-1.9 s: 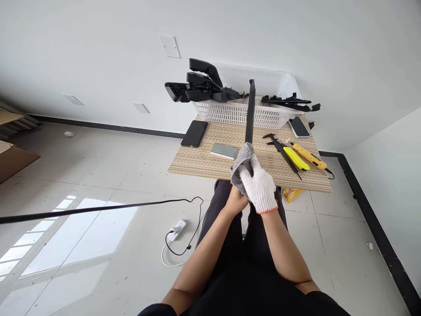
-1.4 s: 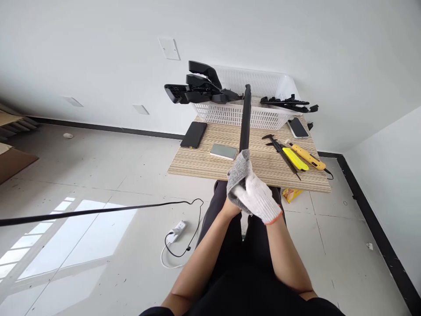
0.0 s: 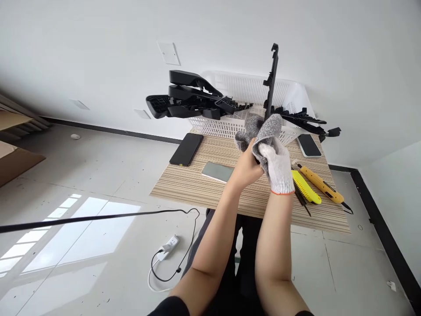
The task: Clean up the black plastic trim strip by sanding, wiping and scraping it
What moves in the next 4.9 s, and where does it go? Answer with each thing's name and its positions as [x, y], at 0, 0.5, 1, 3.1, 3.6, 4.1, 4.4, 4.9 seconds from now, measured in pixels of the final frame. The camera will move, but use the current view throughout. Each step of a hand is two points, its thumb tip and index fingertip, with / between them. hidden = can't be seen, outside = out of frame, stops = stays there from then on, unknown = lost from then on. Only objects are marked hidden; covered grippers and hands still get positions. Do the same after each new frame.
long black plastic trim strip: [268, 107] [264, 113] [258, 119] [263, 126] [257, 125] [257, 124] [249, 125] [247, 121]
grey wiping cloth: [257, 166] [260, 149] [262, 147] hidden hidden [280, 174] [272, 179] [265, 177]
left hand: [270, 161]/[271, 138] [269, 173]/[262, 143] [270, 173]/[254, 148] [257, 152]/[252, 155] [265, 157]/[265, 167] [260, 157]/[261, 168] [262, 157]/[260, 167] [258, 158]/[261, 163]

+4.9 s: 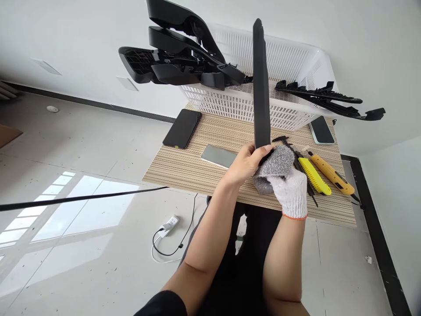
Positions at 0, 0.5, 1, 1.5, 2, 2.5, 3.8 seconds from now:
grey wiping cloth: [275, 166] [270, 168] [268, 168] [273, 166] [265, 169] [270, 167] [294, 139]
left hand: [271, 144]/[274, 150] [267, 140]/[278, 151] [267, 138]/[281, 149] [268, 138]/[284, 150] [267, 136]/[282, 149] [271, 141]/[285, 154] [264, 139]/[268, 141]
right hand: [266, 170]/[270, 174] [263, 170]/[265, 171] [263, 169]/[260, 169] [262, 167]/[260, 164] [261, 166]/[258, 167] [261, 166]/[260, 159] [283, 140]/[277, 137]

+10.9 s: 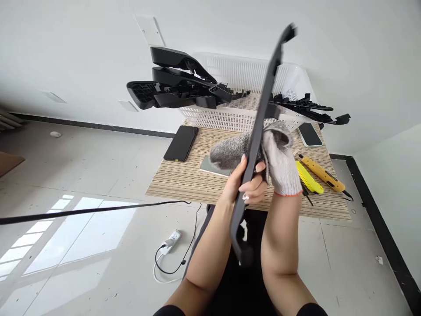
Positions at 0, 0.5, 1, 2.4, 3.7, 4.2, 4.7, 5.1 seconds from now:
long black plastic trim strip: [257, 140] [263, 121] [259, 138] [249, 146] [255, 149] [258, 143] [247, 121] [245, 119]
black caliper: hidden [285, 157] [285, 161] [267, 146] [266, 142] [273, 139] [264, 165] [258, 165]
left hand: [245, 153]/[256, 172] [266, 164]/[268, 169] [265, 158]/[267, 162] [251, 161]/[260, 154] [260, 202]/[261, 186] [259, 185]/[257, 183] [256, 162]/[256, 163] [253, 162]/[254, 158]

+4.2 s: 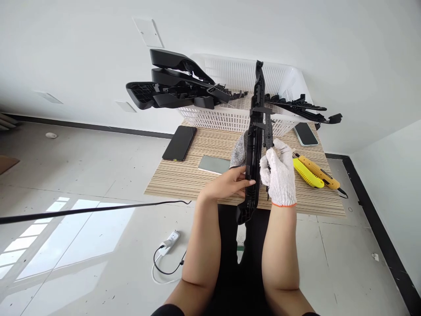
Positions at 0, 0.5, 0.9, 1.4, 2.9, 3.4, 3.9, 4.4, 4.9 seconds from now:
long black plastic trim strip: [255, 142] [244, 120] [242, 119] [240, 118] [172, 40] [188, 66] [191, 63] [191, 63] hidden
black caliper: [268, 137] [261, 163] [254, 163] [281, 156] [299, 162] [298, 161] [294, 161] [295, 161] [295, 164]
black trim strip with clips: [296, 104] [296, 104] [296, 104] [296, 104] [296, 104] [296, 104] [296, 104] [297, 107] outside
left hand: [256, 182]/[254, 181] [253, 161]/[253, 162] [250, 161]/[252, 157] [251, 159]/[251, 159] [148, 17]/outside [173, 41]/[167, 31] unknown
right hand: [268, 147]/[273, 142] [262, 175]/[266, 176] [259, 175]/[262, 179] [276, 174]/[276, 174] [285, 168]/[280, 171] [282, 168]/[278, 170] [280, 168]/[276, 167] stops

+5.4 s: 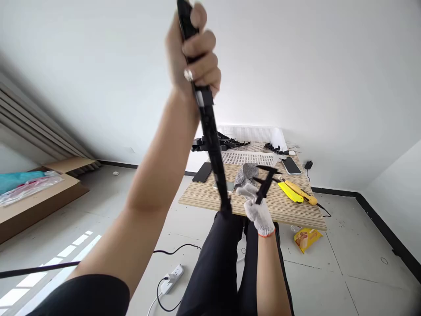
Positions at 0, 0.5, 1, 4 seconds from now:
black caliper: [265, 185] [264, 190] [281, 190] hidden
black trim strip with clips: [208, 123] [245, 159] [251, 177] [256, 182]
left hand: [173, 0]/[188, 24] [237, 117]/[246, 123] [248, 179]/[255, 177] [247, 198]/[254, 192]
right hand: [242, 203]/[244, 191] [245, 202]/[245, 194] [287, 197]/[270, 197] unknown

